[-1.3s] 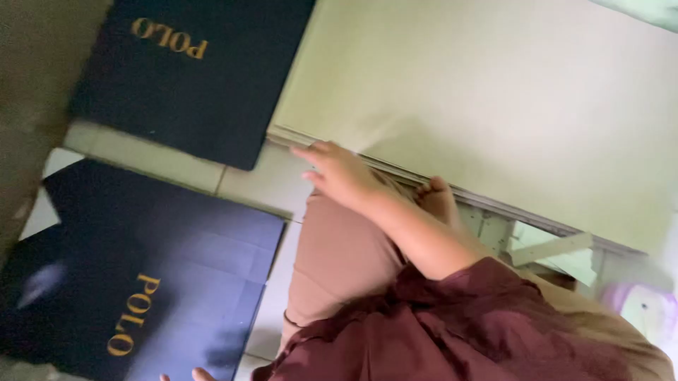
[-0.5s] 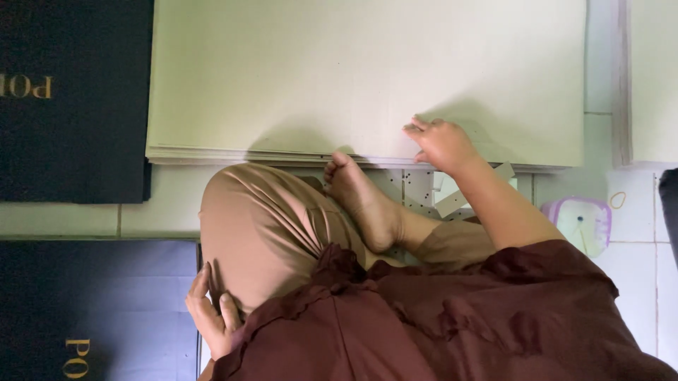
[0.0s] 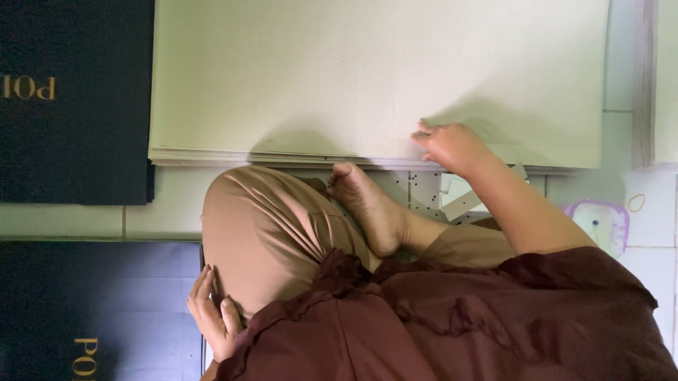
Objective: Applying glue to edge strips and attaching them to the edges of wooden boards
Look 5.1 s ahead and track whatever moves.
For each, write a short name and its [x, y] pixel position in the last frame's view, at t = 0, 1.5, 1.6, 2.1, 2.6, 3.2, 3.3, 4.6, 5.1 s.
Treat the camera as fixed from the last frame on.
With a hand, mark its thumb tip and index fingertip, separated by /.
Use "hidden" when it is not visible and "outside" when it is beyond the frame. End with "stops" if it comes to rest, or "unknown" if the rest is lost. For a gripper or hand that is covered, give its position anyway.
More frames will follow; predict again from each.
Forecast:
large cream cardboard sheet with navy POLO side: [376, 69] [376, 69] [376, 69] [376, 69] [376, 69] [365, 47] [369, 47] outside [409, 33]
left hand: [226, 297]/[211, 272] [224, 297]/[208, 270] [224, 297]/[209, 270] [223, 299]/[208, 272] [171, 213]/[152, 190] [175, 133]/[157, 123] [170, 127]/[148, 117] outside [114, 99]/[109, 78]
right hand: [425, 157]/[418, 135] [368, 153]/[374, 119] [369, 151]/[368, 117] [367, 157]/[361, 123] [373, 140]/[384, 106] [381, 144]/[394, 109] [382, 143]/[395, 107] unknown

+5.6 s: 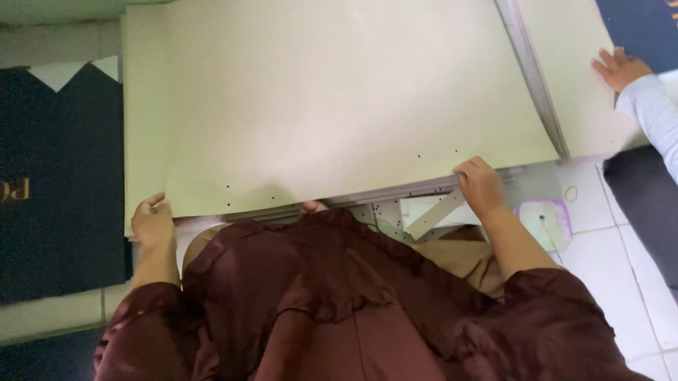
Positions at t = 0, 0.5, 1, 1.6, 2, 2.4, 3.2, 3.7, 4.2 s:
large cream cardboard sheet with navy POLO side: [350, 95] [325, 116] stops
cardboard strip with two holes: [436, 214] [436, 214] [440, 184] [477, 169] [394, 169] [357, 195] [355, 200] [366, 196] [369, 197]
cardboard strip with two holes: hidden hidden hidden hidden [420, 212] [429, 218] [483, 149] [444, 148] [444, 148]
left hand: [161, 202]/[161, 192] [301, 240]/[298, 209] [375, 314]/[373, 312] [426, 213]/[420, 183] [377, 195]/[372, 186] [349, 201]/[353, 200] [350, 211]/[353, 208] [357, 216]/[358, 208] [358, 213]/[360, 207]
right hand: [459, 172]/[460, 174] [432, 216]/[422, 200] [400, 203]/[395, 197] [466, 167]/[458, 146] [406, 209]/[410, 192] [404, 217]/[403, 201] [500, 167]/[513, 168] [498, 198]/[504, 190] [566, 256]/[575, 264]

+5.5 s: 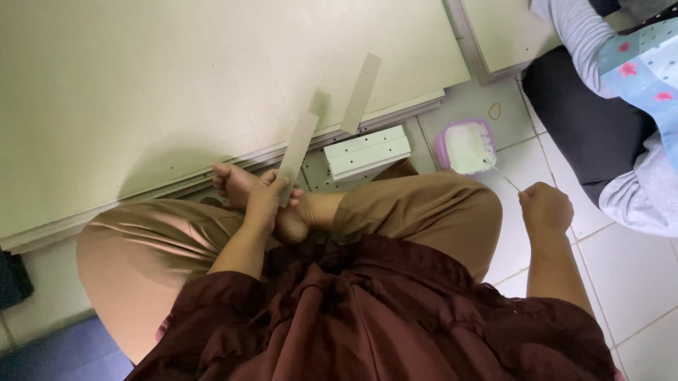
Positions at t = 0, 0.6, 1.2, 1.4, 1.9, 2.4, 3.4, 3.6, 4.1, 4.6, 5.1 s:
cardboard strip with two holes: [296, 157] [301, 156] [302, 159] [303, 156] [299, 130] stops
thin glue brush with blue tip: [504, 178] [505, 183] [504, 185] [507, 189] [420, 135] [319, 137] [315, 138] [313, 138] [313, 138] [311, 143] [305, 146]
left hand: [284, 182]/[290, 176] [287, 183]/[293, 173] [289, 183]/[291, 169] [287, 182]/[290, 168] [280, 156]/[279, 141] [279, 156]/[277, 143] [280, 153]/[280, 141] stops
right hand: [526, 196]/[528, 203] [523, 200]/[521, 208] [520, 208]/[523, 211] [524, 211]/[525, 220] [437, 169]/[440, 165] [342, 159]/[348, 159] [339, 162]/[335, 154] [334, 154]/[333, 156] [333, 153]/[332, 150] [329, 159]/[328, 155] [322, 162]/[322, 160]

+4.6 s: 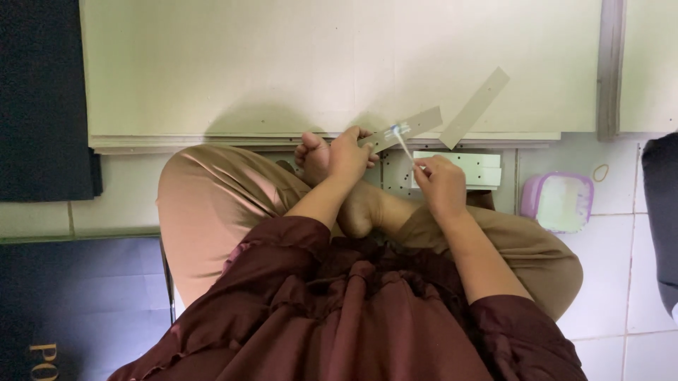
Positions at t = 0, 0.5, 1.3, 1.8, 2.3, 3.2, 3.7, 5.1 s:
thin glue brush with blue tip: [406, 148] [399, 150] [412, 148] [419, 143] [397, 152] [406, 157] [413, 148] [422, 152]
right hand: [416, 169]/[417, 165] [408, 171]/[410, 169] [423, 171]/[425, 170] [424, 165]/[425, 163] [411, 171]/[412, 169] [417, 175]/[420, 176] [420, 170]/[422, 168] [432, 172]/[435, 170]

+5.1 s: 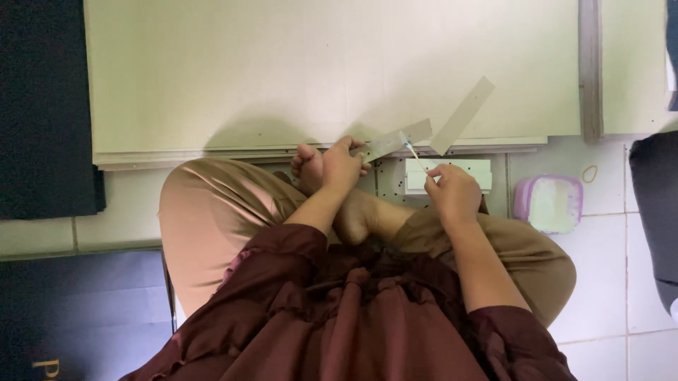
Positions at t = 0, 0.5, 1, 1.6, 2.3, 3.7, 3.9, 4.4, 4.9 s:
cardboard strip with two holes: [392, 141] [394, 141] [392, 138] [394, 142] [387, 130] [381, 147] [387, 149] [415, 173] [416, 182]
cardboard strip with two holes: [463, 115] [463, 115] [463, 115] [463, 115] [463, 115] [509, 134] [477, 178] [416, 197] [416, 198]
thin glue brush with blue tip: [417, 159] [400, 166] [404, 162] [393, 158] [508, 170] hidden hidden [555, 225] [555, 225]
left hand: [362, 155]/[366, 147] [362, 154]/[366, 146] [362, 152]/[365, 144] [362, 154]/[367, 146] [355, 151]/[353, 142] [350, 178]/[357, 156] [353, 178]/[362, 159] [360, 193]/[377, 174] [360, 191]/[378, 177]
right hand: [428, 179]/[431, 177] [412, 184]/[415, 182] [414, 182]/[417, 180] [403, 177]/[408, 175] [511, 196]/[516, 190] [553, 150]/[562, 140] [547, 180]/[553, 162] [479, 187]/[478, 185] [475, 184]/[478, 178]

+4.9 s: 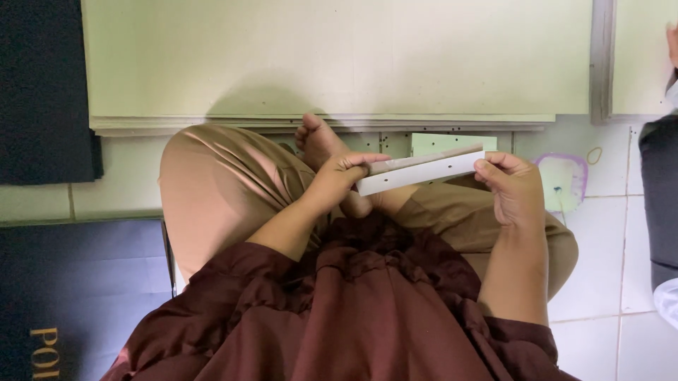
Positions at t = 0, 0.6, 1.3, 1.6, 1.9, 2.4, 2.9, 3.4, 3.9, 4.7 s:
cardboard strip with two holes: [422, 160] [417, 157] [412, 157] [404, 163] [385, 198] [378, 203] [373, 203] [372, 198] hidden hidden
cardboard strip with two holes: [422, 175] [418, 165] [413, 165] [404, 171] [387, 204] [380, 207] [377, 207] [373, 203] [372, 199] [382, 183]
left hand: [365, 168]/[383, 154] [380, 177]/[384, 156] [393, 182]/[388, 148] [392, 166]/[388, 160] [393, 171]/[403, 183] [395, 187]/[404, 193] [393, 186]/[401, 190] [392, 180]/[396, 184] [390, 183]/[394, 188] [383, 193]/[381, 189]
right hand: [480, 163]/[484, 158] [474, 158]/[478, 157] [460, 159]/[465, 158] [447, 165]/[451, 162] [435, 181]/[442, 181] [427, 180]/[430, 180] [418, 182]/[428, 178] [413, 179]/[426, 177] [413, 177]/[425, 178] [421, 169]/[431, 170]

